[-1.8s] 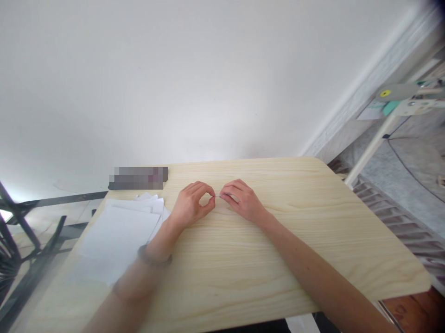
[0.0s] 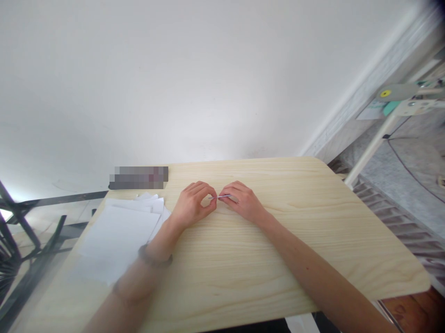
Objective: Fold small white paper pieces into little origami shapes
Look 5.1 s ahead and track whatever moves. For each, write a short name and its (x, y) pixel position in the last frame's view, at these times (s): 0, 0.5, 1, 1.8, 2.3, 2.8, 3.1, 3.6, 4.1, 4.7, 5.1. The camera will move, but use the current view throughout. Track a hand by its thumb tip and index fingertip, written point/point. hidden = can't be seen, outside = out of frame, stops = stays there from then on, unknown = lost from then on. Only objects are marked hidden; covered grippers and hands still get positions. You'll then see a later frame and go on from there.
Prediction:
left hand: (214, 199)/(217, 199) (214, 200)/(217, 199) (215, 201)/(217, 200) (214, 199)/(215, 199) (214, 199)/(216, 199) (215, 197)/(215, 197) (215, 197)/(214, 192) (212, 195)/(215, 191) (215, 195)/(214, 192) (215, 197)/(215, 195) (214, 195)/(216, 189)
right hand: (222, 200)/(221, 199) (223, 199)/(220, 200) (223, 200)/(220, 199) (223, 201)/(227, 200) (225, 198)/(226, 199) (225, 197)/(227, 198) (226, 195)/(227, 196) (229, 191)/(228, 192) (229, 190)/(228, 192) (226, 193)/(225, 195) (230, 188)/(229, 187)

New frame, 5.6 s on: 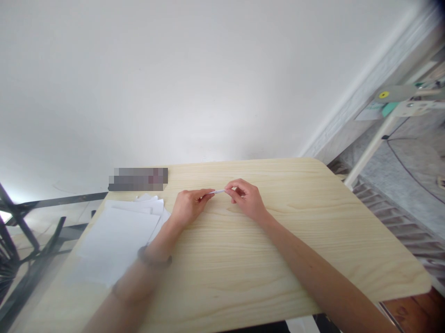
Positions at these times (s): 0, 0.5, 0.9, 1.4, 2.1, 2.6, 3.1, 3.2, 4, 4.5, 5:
left hand: (212, 197)/(214, 192) (213, 194)/(217, 190) (215, 197)/(220, 196) (216, 204)/(222, 200) (217, 199)/(215, 198) (214, 198)/(211, 204) (219, 199)/(215, 201) (216, 199)/(214, 199) (215, 197)/(219, 192) stops
right hand: (229, 191)/(227, 191) (230, 190)/(229, 190) (230, 190)/(228, 188) (227, 195)/(223, 190) (223, 197)/(226, 202) (224, 197)/(225, 199) (224, 199)/(223, 198) (223, 201)/(222, 202) (229, 194)/(222, 193) (229, 195)/(221, 195) (226, 193)/(223, 194)

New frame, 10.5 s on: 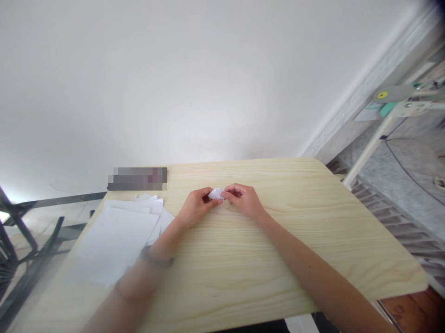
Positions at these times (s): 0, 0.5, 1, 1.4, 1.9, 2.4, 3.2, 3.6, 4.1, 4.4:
left hand: (222, 200)/(219, 200) (219, 194)/(221, 195) (219, 193)/(220, 193) (217, 191)/(219, 191) (216, 195)/(217, 198) (215, 191)/(216, 192) (217, 204)/(220, 194) (212, 198)/(217, 194) (214, 201)/(218, 196) (216, 200)/(217, 200)
right hand: (224, 195)/(223, 196) (224, 195)/(220, 191) (225, 193)/(222, 193) (224, 191)/(221, 192) (222, 195)/(219, 195) (229, 188)/(225, 189) (230, 190)/(225, 186) (225, 202)/(218, 194) (223, 202)/(219, 199) (222, 201)/(218, 198)

